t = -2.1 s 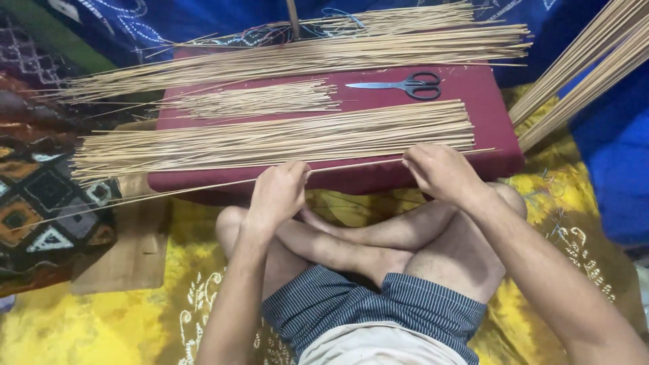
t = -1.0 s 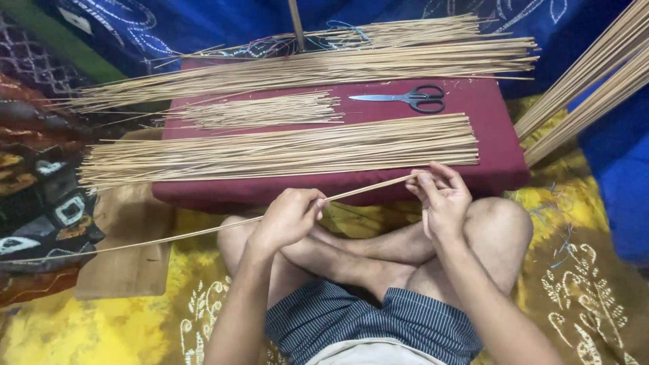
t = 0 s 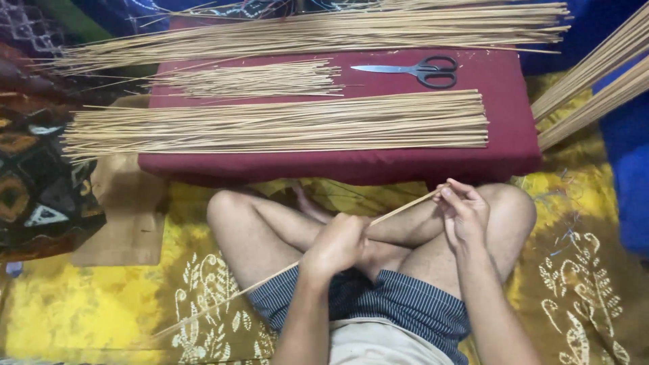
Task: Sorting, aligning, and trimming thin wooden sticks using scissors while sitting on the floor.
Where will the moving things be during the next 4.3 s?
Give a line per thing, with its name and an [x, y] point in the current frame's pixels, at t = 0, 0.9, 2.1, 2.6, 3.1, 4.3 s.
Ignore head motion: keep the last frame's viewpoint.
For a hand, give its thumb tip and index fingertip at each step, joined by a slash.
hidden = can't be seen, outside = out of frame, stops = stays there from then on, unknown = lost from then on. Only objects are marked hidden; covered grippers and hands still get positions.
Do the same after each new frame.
pair of thin wooden sticks: [294, 266] [317, 255] [332, 236] [337, 218] [363, 212] [475, 230]
left hand: [361, 241]/[366, 238] [373, 226]/[382, 220] [409, 223]/[405, 235] [362, 230]/[364, 224] [355, 217]/[355, 215] [369, 221]/[364, 223]
right hand: [448, 192]/[454, 180] [427, 196]/[436, 177] [427, 226]/[424, 223] [460, 221]/[454, 215] [429, 220]/[428, 218] [393, 229]/[391, 226]

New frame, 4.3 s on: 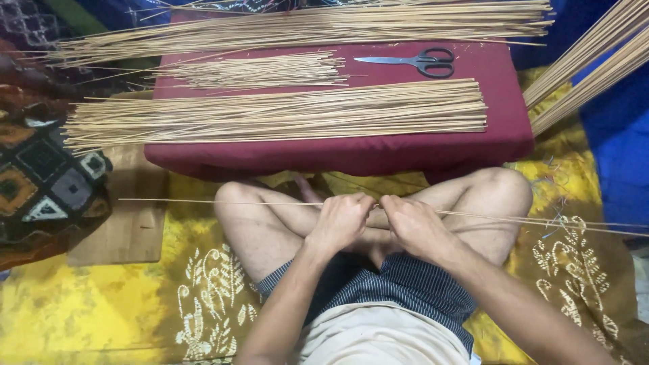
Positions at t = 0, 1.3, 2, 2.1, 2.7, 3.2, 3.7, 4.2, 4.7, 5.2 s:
black-handled scissors: [414, 62] [414, 62] [414, 62] [414, 62] [414, 62] [414, 62] [414, 69] [417, 76] [380, 99] [373, 98]
pair of thin wooden sticks: [472, 216] [496, 244] [498, 262] [497, 261] [457, 241] [415, 195] [420, 198] [426, 201] [420, 203] [419, 203]
left hand: [368, 211]/[364, 213] [359, 216]/[355, 221] [360, 212]/[354, 214] [369, 214]/[371, 200] [345, 157]/[354, 141] [347, 135]/[359, 126] [343, 129]/[356, 120] [352, 117]/[364, 110] stops
right hand: [392, 218]/[390, 215] [384, 223]/[384, 224] [377, 218]/[374, 218] [380, 213]/[378, 213] [386, 186]/[379, 192] [394, 159]/[383, 155] [435, 78]/[436, 70] [424, 106]/[448, 89] [402, 108]/[414, 91] [398, 110]/[412, 87]

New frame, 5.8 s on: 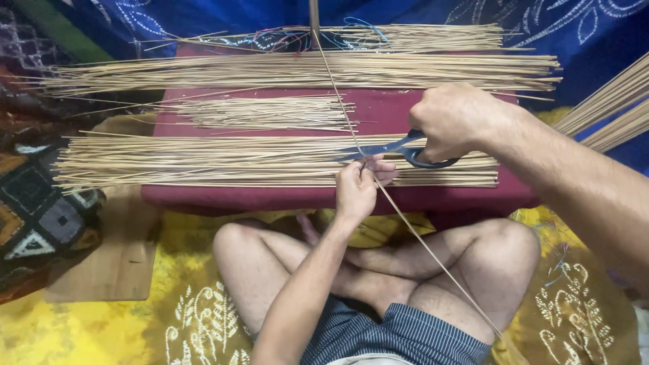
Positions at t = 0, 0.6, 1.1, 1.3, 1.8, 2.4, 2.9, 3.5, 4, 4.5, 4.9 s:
black-handled scissors: [396, 150] [426, 106] [420, 103] stops
pair of thin wooden sticks: [432, 254] [427, 257] [409, 227] [392, 195] [470, 196] [470, 189] [467, 186] [357, 176] [283, 171] [295, 145] [298, 146]
left hand: [368, 165]/[382, 155] [353, 160]/[367, 152] [327, 146]/[341, 135] [295, 140]/[306, 127] [310, 169]/[331, 183] [345, 181]/[344, 180] [362, 186]/[368, 177] [319, 179]/[320, 176] [333, 174]/[338, 171] [357, 147]/[360, 147] [360, 148]/[362, 145]
right hand: [422, 159]/[434, 134] [443, 123]/[448, 107] [385, 171]/[382, 189] [392, 192]/[384, 206] [401, 182]/[398, 185] [409, 190]/[400, 188] [415, 187]/[407, 181] [438, 181]/[437, 179] [460, 174]/[453, 170] [496, 145]/[497, 136] [496, 151]/[503, 142]

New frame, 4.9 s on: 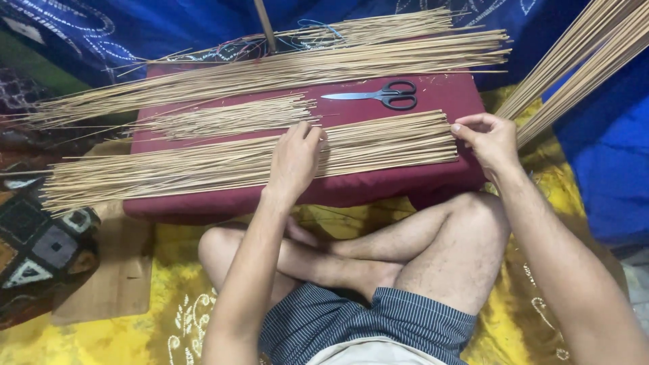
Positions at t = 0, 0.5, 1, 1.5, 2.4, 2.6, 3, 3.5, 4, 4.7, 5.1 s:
second pair of thin wooden sticks: hidden hidden hidden hidden hidden [269, 70] [262, 87] [279, 159] [258, 172] [231, 160] [237, 159]
left hand: [321, 143]/[322, 140] [317, 151]/[317, 137] [323, 159]/[320, 138] [300, 139]/[297, 125] [269, 80]/[271, 80] [267, 75]/[269, 71] [270, 89]/[268, 84] [311, 156]/[311, 156] [327, 164]/[326, 163] [312, 150]/[311, 146] [327, 153]/[326, 147]
right hand: [454, 130]/[459, 120] [449, 141]/[461, 120] [425, 161]/[457, 119] [393, 117]/[398, 99] [326, 78]/[329, 77] [328, 70]/[330, 69] [339, 74]/[336, 73] [350, 147]/[347, 143] [365, 160]/[362, 158] [433, 132]/[430, 128] [450, 133]/[450, 127]

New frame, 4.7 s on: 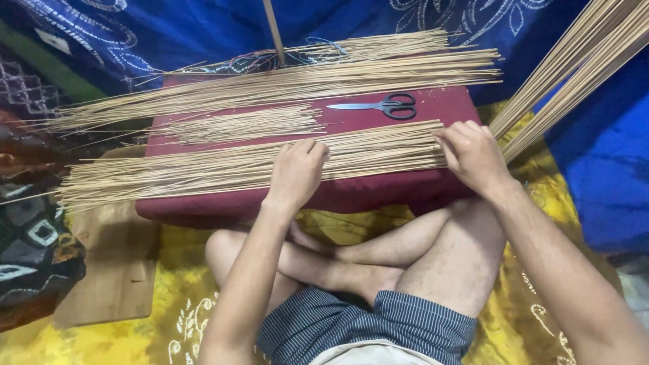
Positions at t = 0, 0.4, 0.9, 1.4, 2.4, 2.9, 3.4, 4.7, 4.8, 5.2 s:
second pair of thin wooden sticks: [248, 164] [253, 164] [254, 172] [250, 170] [253, 154] [248, 143] [281, 285] [320, 302] [318, 302] [313, 297]
left hand: [325, 156]/[325, 153] [339, 160]/[338, 154] [336, 173]/[333, 166] [334, 171]/[332, 166] [329, 153]/[329, 149] [335, 140]/[333, 139] [360, 244]/[362, 238] [368, 253]/[378, 252] [366, 254]/[378, 255] [366, 251]/[370, 265]
right hand: [441, 141]/[437, 138] [456, 143]/[456, 138] [450, 154]/[449, 149] [449, 150]/[448, 145] [450, 136]/[451, 131] [458, 140]/[454, 134] [448, 184]/[446, 172] [415, 213]/[419, 195] stops

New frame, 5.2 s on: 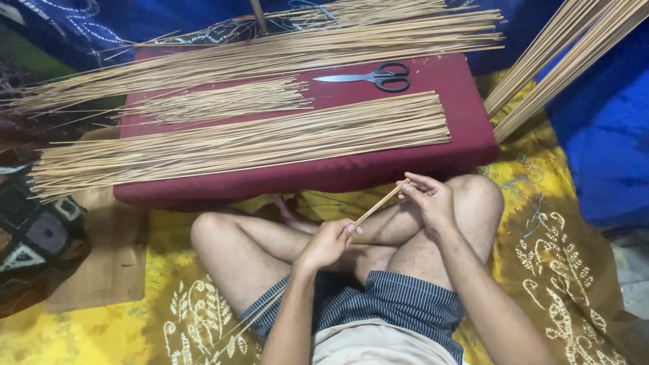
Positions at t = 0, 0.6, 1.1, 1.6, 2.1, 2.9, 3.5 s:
second pair of thin wooden sticks: [300, 274] [260, 244] [279, 216] [343, 193] [378, 193] [416, 208] [415, 204]
left hand: [353, 228]/[357, 241] [364, 210]/[369, 211] [328, 207]/[335, 206] [330, 211]/[327, 200] [342, 201]/[348, 202] [330, 202]/[333, 203] [335, 187]/[333, 171]
right hand: [405, 188]/[408, 172] [393, 207]/[393, 208] [407, 193]/[410, 193] [418, 189]/[417, 188] [377, 212]/[371, 201] [375, 211]/[372, 209] [373, 192]/[369, 195]

